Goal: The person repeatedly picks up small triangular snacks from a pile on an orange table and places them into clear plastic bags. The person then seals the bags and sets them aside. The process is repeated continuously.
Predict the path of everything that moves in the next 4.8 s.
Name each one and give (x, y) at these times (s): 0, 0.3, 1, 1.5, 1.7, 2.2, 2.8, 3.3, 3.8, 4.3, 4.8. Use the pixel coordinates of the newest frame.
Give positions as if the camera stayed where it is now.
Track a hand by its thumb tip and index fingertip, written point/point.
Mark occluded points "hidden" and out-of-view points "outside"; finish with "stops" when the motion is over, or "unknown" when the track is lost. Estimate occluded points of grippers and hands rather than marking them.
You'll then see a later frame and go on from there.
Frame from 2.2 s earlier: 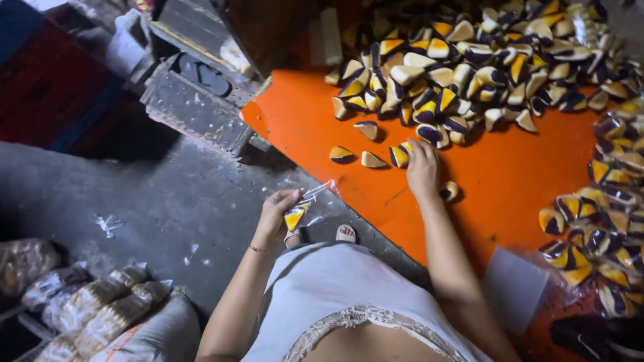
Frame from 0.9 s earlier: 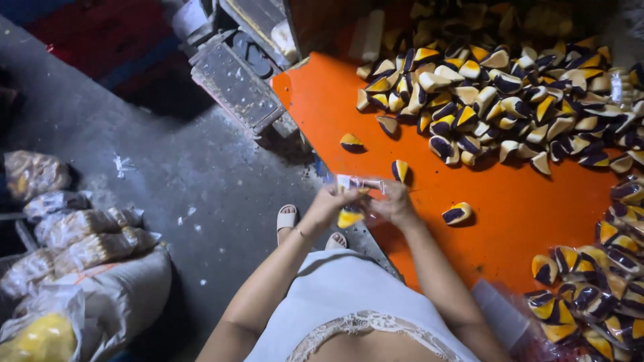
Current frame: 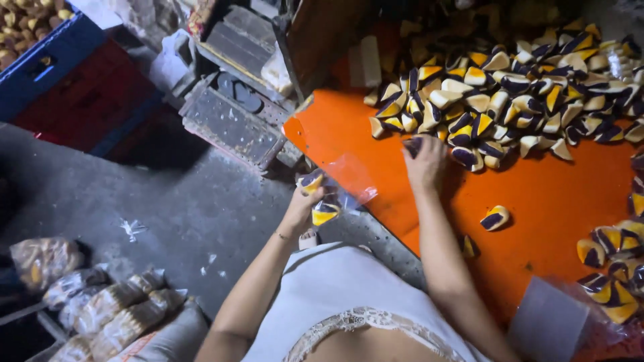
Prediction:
clear plastic bag: (334, 193) (359, 196) (432, 220) (431, 326) (427, 308) (415, 286) (455, 310) outside outside outside hidden
yellow and purple triangular snack: (324, 213) (350, 212) hidden hidden hidden hidden hidden hidden hidden hidden hidden
yellow and purple triangular snack: (312, 182) (347, 176) hidden hidden hidden hidden hidden hidden hidden hidden hidden
yellow and purple triangular snack: (413, 147) (372, 195) hidden hidden hidden hidden hidden hidden hidden hidden hidden
left hand: (331, 188)/(327, 177) (366, 195)/(357, 174) (430, 235)/(407, 185) (441, 326)/(433, 323) (436, 323)/(435, 316) (423, 283)/(427, 279) (446, 308)/(443, 300) outside outside (546, 342)/(543, 337) (560, 300)/(562, 286)
right hand: (401, 151)/(419, 137) (373, 200)/(379, 175) (451, 228)/(452, 226) (433, 300)/(425, 296) (421, 278)/(424, 272) (418, 271)/(428, 266) (456, 307)/(454, 318) outside outside outside (557, 294)/(556, 290)

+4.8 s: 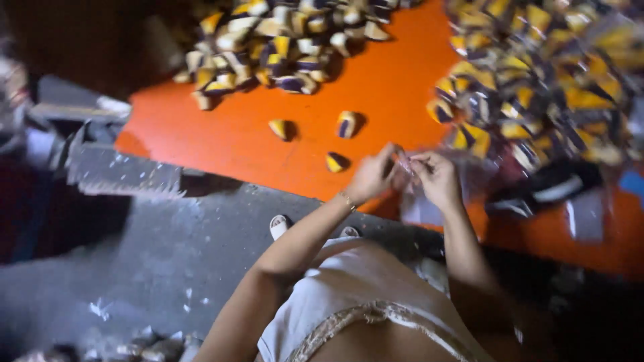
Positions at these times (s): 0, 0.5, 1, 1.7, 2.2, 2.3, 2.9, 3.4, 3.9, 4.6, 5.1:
clear plastic bag: (404, 173) (229, 201) (246, 174) (245, 113) (269, 141) (293, 155) (186, 152) (167, 153) (199, 151) (252, 162) (197, 178)
yellow and purple triangular snack: (281, 129) (276, 130) (274, 103) (273, 135) (273, 158) (287, 159) (187, 177) (167, 179) (194, 176) (261, 182) (194, 199)
yellow and purple triangular snack: hidden hidden hidden hidden hidden hidden hidden (282, 88) (287, 99) (230, 160) (170, 180)
yellow and purple triangular snack: hidden hidden hidden hidden hidden hidden hidden hidden (305, 79) (305, 79) (284, 94)
left hand: (403, 165)/(401, 152) (225, 200)/(235, 194) (231, 167)/(241, 159) (272, 125)/(281, 115) (297, 156)/(318, 132) (257, 134)/(236, 121) (175, 156)/(182, 159) (152, 161)/(158, 162) (183, 151)/(192, 152) (252, 155)/(254, 152) (183, 171)/(188, 176)
right hand: (414, 161)/(412, 158) (272, 140)/(271, 117) (269, 118)/(268, 94) (303, 136)/(298, 133) (285, 160)/(278, 150) (291, 170)/(278, 152) (263, 117)/(263, 106) (273, 94)/(286, 69) (286, 102)/(285, 85) (239, 156)/(231, 146) (285, 99)/(289, 89)

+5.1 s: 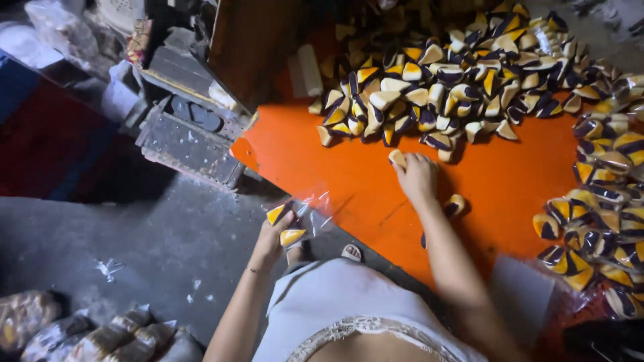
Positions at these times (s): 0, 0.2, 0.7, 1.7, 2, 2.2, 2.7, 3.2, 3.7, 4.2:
clear plastic bag: (304, 218) (295, 206) (300, 192) (323, 206) (367, 227) (372, 251) (261, 357) outside outside outside
yellow and purple triangular snack: (292, 236) (281, 224) (278, 202) (312, 232) (359, 254) (375, 274) outside hidden hidden hidden
yellow and purple triangular snack: (279, 212) (272, 198) (278, 176) (296, 210) (338, 229) (350, 250) outside hidden hidden hidden
yellow and purple triangular snack: (397, 159) (377, 166) (371, 174) (369, 171) (378, 216) (376, 240) (276, 337) hidden hidden hidden
left hand: (296, 209)/(293, 211) (291, 197)/(288, 200) (298, 176)/(295, 179) (307, 202)/(310, 202) (364, 230)/(352, 221) (369, 252)/(365, 235) outside/(259, 340) outside outside outside/(393, 357)
right hand: (396, 163)/(403, 155) (372, 173)/(382, 169) (388, 154)/(389, 134) (366, 180)/(370, 165) (390, 220)/(386, 206) (384, 240)/(382, 232) (337, 351)/(368, 340) outside outside (408, 352)/(403, 348)

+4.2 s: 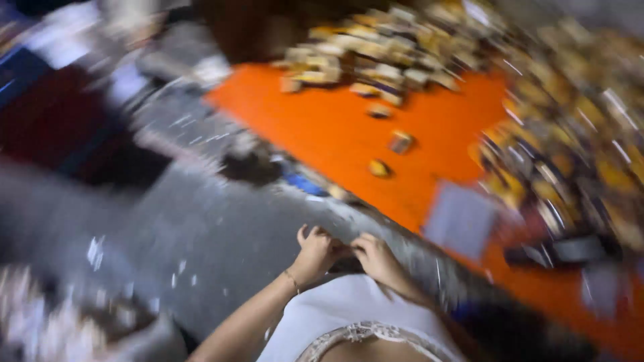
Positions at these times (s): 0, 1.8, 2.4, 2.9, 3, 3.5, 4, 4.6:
clear plastic bag: hidden hidden (372, 195) (300, 153) (297, 144) (309, 131) (347, 114) (304, 131)
yellow and purple triangular snack: (401, 142) (401, 142) (401, 142) (389, 133) (375, 112) (359, 118) (334, 136) (294, 151)
left hand: (345, 254)/(339, 251) (452, 220)/(450, 218) (377, 174)/(377, 173) (287, 141)/(295, 140) (287, 133)/(294, 134) (324, 116)/(332, 120) (346, 103)/(348, 112) (294, 125)/(294, 134)
right hand: (353, 250)/(349, 247) (592, 205)/(605, 201) (393, 183)/(386, 177) (372, 129)/(393, 116) (362, 110)/(390, 105) (353, 121)/(362, 108) (336, 137)/(339, 121) (362, 93)/(357, 86)

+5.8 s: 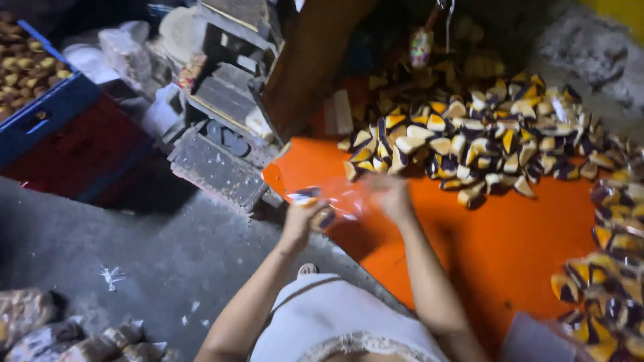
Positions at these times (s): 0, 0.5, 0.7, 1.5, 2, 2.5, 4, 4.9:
clear plastic bag: (327, 206) (333, 262) (351, 269) (335, 253) (269, 271) (202, 291) (281, 337) outside
yellow and purple triangular snack: (322, 218) (335, 286) (355, 294) (332, 289) hidden hidden hidden hidden
yellow and purple triangular snack: (305, 196) (309, 267) (325, 269) (309, 249) (252, 274) (196, 287) hidden hidden
yellow and purple triangular snack: (351, 171) (351, 171) (351, 171) (405, 224) (284, 270) (194, 291) hidden hidden
left hand: (331, 206)/(326, 200) (332, 263)/(321, 258) (348, 270)/(337, 265) (331, 252)/(327, 247) (277, 282)/(265, 264) (211, 285)/(212, 271) (282, 333)/(275, 322) outside
right hand: (361, 194)/(369, 186) (404, 200)/(401, 188) (394, 179)/(391, 176) (402, 228)/(412, 214) (287, 266)/(286, 240) (223, 312)/(215, 296) (286, 328)/(280, 322) outside

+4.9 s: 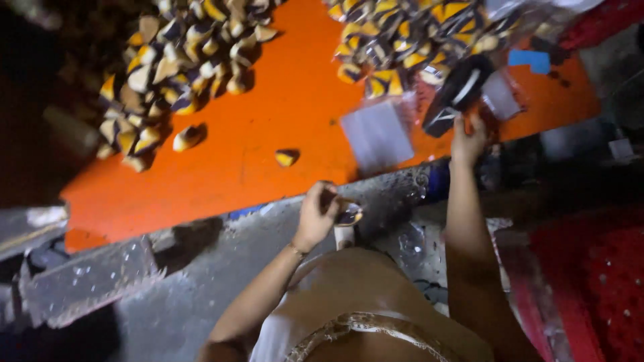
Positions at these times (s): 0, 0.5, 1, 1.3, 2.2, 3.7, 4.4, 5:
clear plastic bag: (346, 212) (417, 154) (408, 141) hidden hidden hidden hidden hidden
clear plastic bag: hidden hidden hidden hidden (208, 219) (214, 172) (140, 199) (142, 211)
yellow and purple triangular snack: hidden hidden hidden hidden (231, 90) hidden hidden (141, 230)
left hand: (337, 199)/(334, 191) (408, 138)/(407, 129) (384, 137)/(386, 137) (386, 157)/(386, 151) (185, 227)/(191, 213) (226, 165)/(225, 146) (163, 199)/(165, 189) (141, 217)/(151, 214)
right hand: (454, 114)/(470, 113) (432, 136)/(436, 134) (417, 133)/(415, 117) (451, 34)/(440, 38) (235, 102)/(222, 81) (234, 173)/(227, 170) (183, 210)/(175, 206) (144, 235)/(130, 207)

